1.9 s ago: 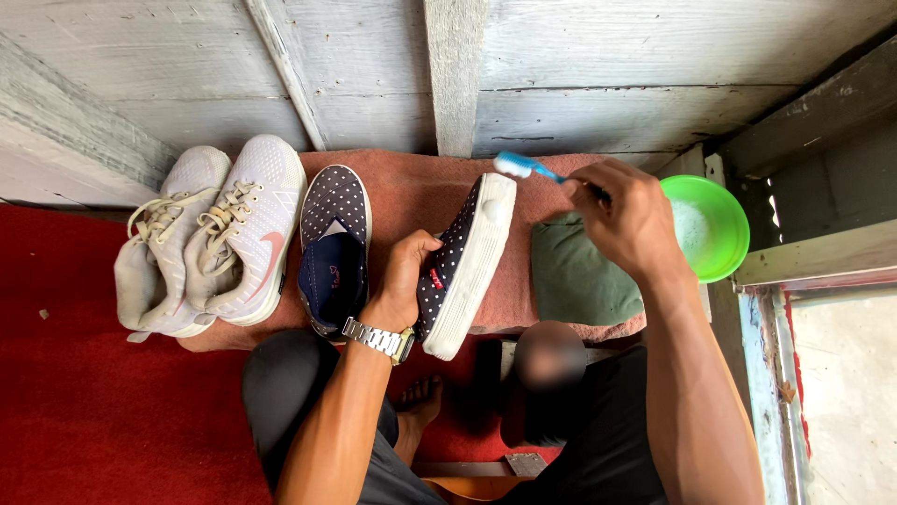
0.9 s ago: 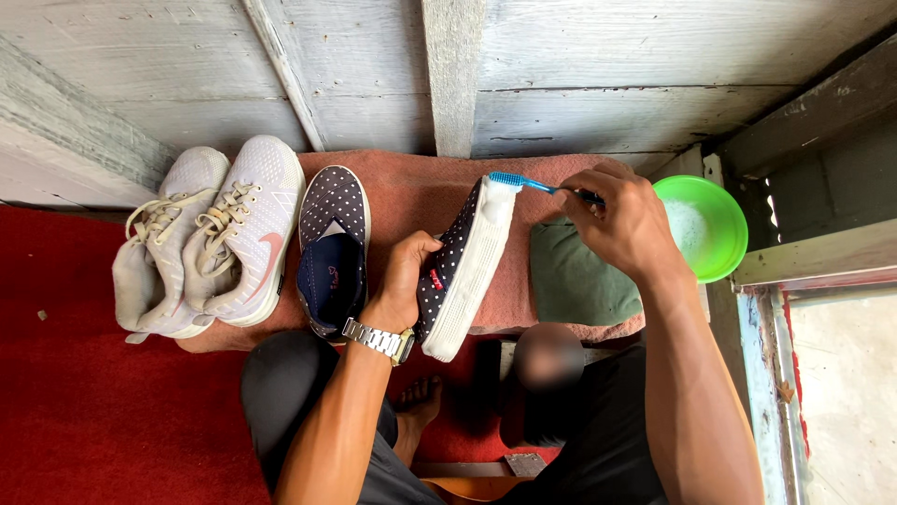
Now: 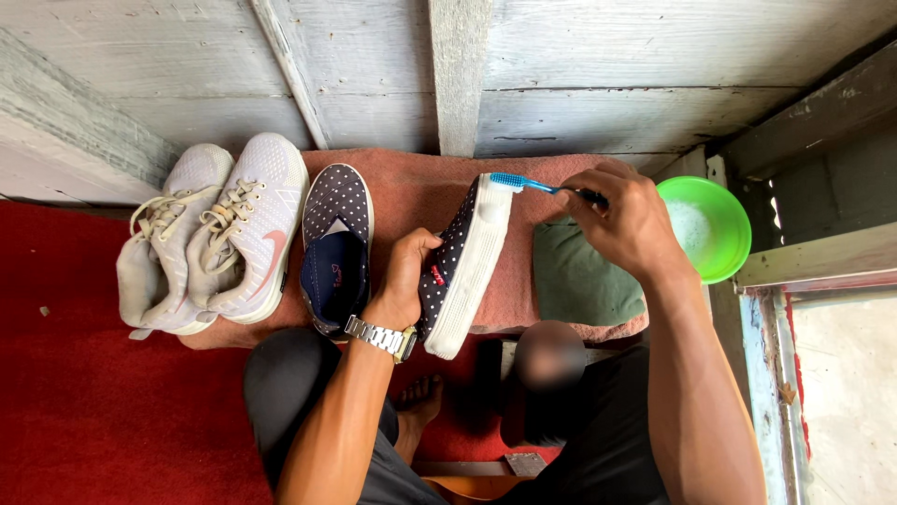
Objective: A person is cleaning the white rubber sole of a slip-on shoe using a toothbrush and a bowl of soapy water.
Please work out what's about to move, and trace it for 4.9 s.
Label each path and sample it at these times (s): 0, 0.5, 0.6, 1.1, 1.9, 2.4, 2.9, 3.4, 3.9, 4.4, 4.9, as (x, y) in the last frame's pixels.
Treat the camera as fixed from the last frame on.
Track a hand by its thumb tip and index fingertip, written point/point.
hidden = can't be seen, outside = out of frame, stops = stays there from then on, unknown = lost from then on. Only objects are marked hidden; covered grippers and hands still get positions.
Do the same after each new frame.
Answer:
blue toothbrush: (548, 189) (532, 215) (535, 203) (533, 209) (514, 214) (537, 190) (545, 183) (554, 179) (554, 180) (542, 196) (541, 198)
left hand: (434, 239)/(446, 244) (435, 242)/(448, 245) (435, 242)/(447, 243) (434, 242)/(445, 245) (418, 237)/(428, 237) (427, 237)/(436, 240) (428, 240)/(435, 242) (442, 241)/(448, 244) (438, 241)/(446, 242) (430, 241)/(440, 244) (426, 241)/(436, 245)
right hand: (563, 195)/(562, 193) (545, 217)/(543, 212) (553, 210)/(551, 205) (548, 212)/(544, 212) (533, 214)/(533, 225) (551, 190)/(552, 190) (562, 187)/(560, 187) (573, 184)/(567, 190) (574, 183)/(567, 188) (556, 195)/(555, 195) (554, 199)/(553, 194)

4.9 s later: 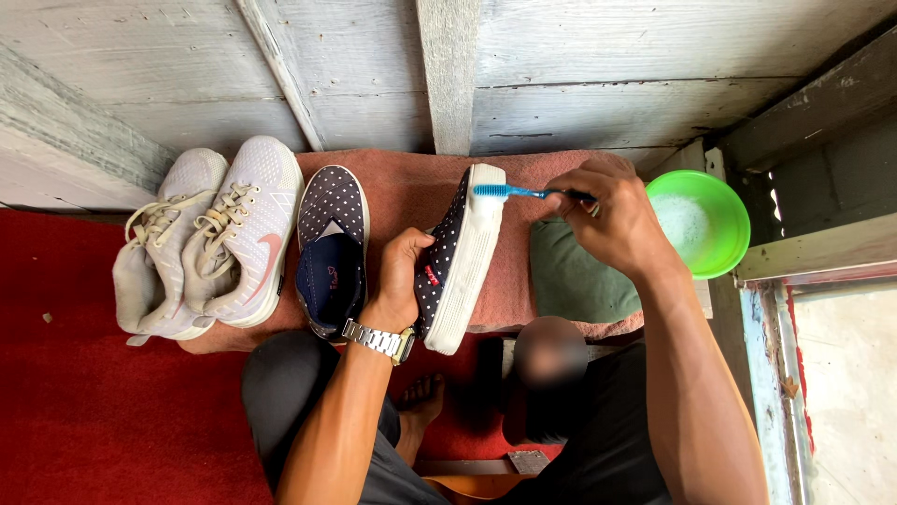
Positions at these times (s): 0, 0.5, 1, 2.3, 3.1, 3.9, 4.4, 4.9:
blue toothbrush: (535, 194) (537, 191) (535, 193) (523, 204) (510, 211) (511, 211) (509, 215) (504, 220)
right hand: (549, 194)/(547, 190) (551, 190)/(549, 188) (550, 193)/(546, 190) (537, 209)/(534, 205) (525, 211)/(523, 207) (528, 215)/(522, 212) (526, 219)/(520, 215) (521, 225)/(516, 217)

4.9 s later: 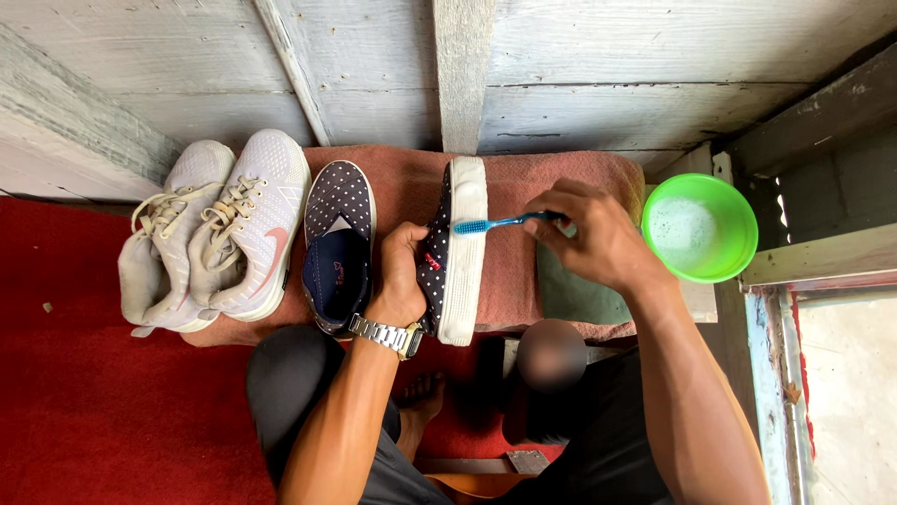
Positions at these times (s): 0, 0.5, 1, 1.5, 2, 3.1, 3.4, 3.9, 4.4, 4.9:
blue toothbrush: (514, 220) (512, 226) (511, 232) (516, 221) (512, 228) (511, 238) (512, 234) (510, 242) (511, 246) (508, 275)
right hand: (531, 225)/(526, 217) (530, 230)/(525, 224) (528, 235)/(523, 231) (533, 228)/(526, 220) (530, 233)/(523, 226) (532, 242)/(520, 236) (532, 244)/(525, 233) (528, 246)/(519, 239) (527, 252)/(519, 242) (530, 277)/(510, 264)

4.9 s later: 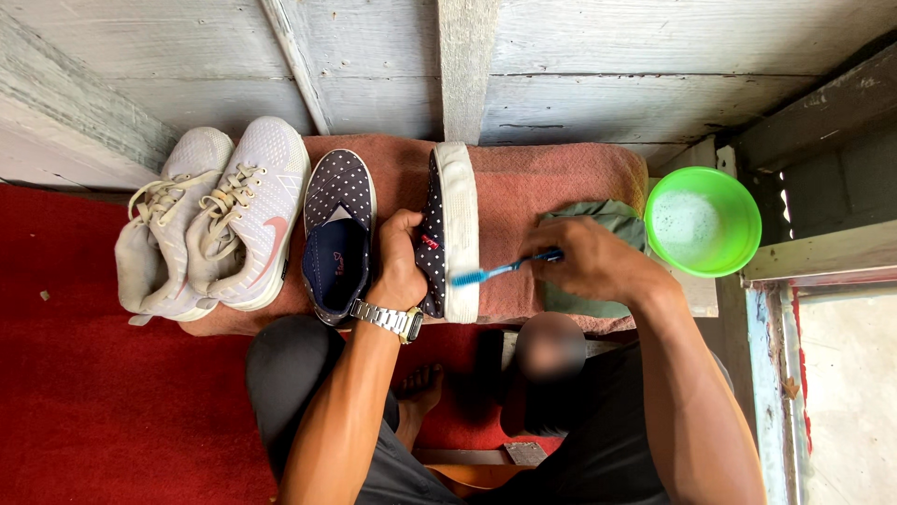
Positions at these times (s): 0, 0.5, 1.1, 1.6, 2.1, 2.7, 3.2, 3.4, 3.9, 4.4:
blue toothbrush: (509, 267) (508, 276) (507, 281) (509, 274) (505, 277) (504, 298) (510, 279) (504, 294) stops
right hand: (531, 269)/(511, 256) (526, 276)/(511, 267) (520, 284)/(511, 279) (522, 276)/(513, 272) (521, 281)/(508, 276) (517, 294)/(507, 294) (527, 278)/(515, 277) (521, 289)/(507, 289) (525, 291)/(514, 292) (527, 287)/(514, 284)

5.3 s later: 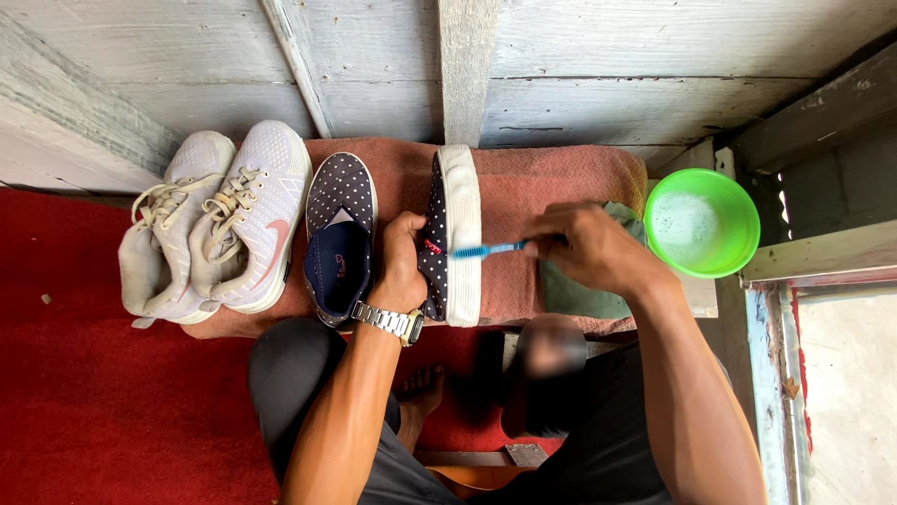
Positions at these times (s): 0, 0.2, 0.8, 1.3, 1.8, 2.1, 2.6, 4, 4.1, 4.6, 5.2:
navy polka-dot slip-on shoe with white sole: (454, 237) (454, 238) (461, 244) (468, 251) (471, 253) (474, 253) (473, 255) (471, 254) (471, 254) (464, 252) (460, 249)
blue toothbrush: (513, 247) (516, 223) (517, 234) (545, 187) (533, 211) (562, 178) (545, 190) (544, 192) (550, 182) (532, 211) (516, 230)
left hand: (427, 220)/(429, 223) (428, 222)/(432, 224) (433, 227)/(442, 230) (440, 229)/(448, 233) (441, 232)/(450, 237) (447, 234)/(460, 242) (447, 233)/(458, 241) (441, 231)/(450, 236) (442, 229)/(451, 235) (435, 228)/(441, 232) (433, 225)/(437, 231)
right hand: (525, 243)/(514, 245) (535, 228)/(528, 225) (535, 235)/(530, 231) (566, 197)/(560, 198) (551, 215)/(548, 216) (584, 188)/(577, 193) (566, 196)/(560, 201) (564, 200)/(559, 199) (573, 191)/(568, 190) (548, 214)/(542, 212) (533, 235)/(525, 232)

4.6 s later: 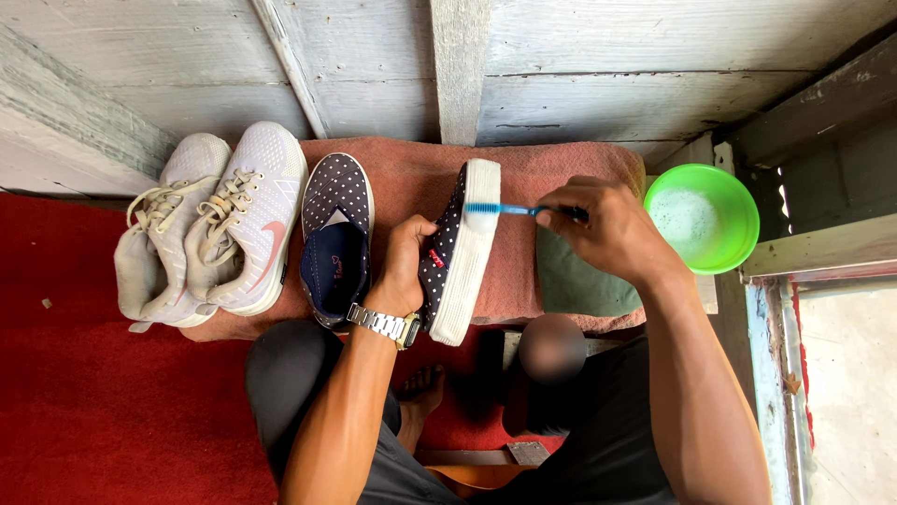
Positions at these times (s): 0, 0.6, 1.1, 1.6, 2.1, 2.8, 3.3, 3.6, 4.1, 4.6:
blue toothbrush: (527, 210) (511, 229) (511, 217) (507, 220) (503, 228) (510, 215) (506, 237) (507, 239) (511, 230) (513, 229)
right hand: (543, 213)/(537, 212) (529, 234)/(521, 231) (529, 224)/(521, 220) (527, 223)/(521, 223) (529, 232)/(517, 233) (529, 218)/(520, 220) (526, 240)/(518, 237) (526, 240)/(515, 240) (529, 231)/(519, 230) (527, 233)/(522, 234)

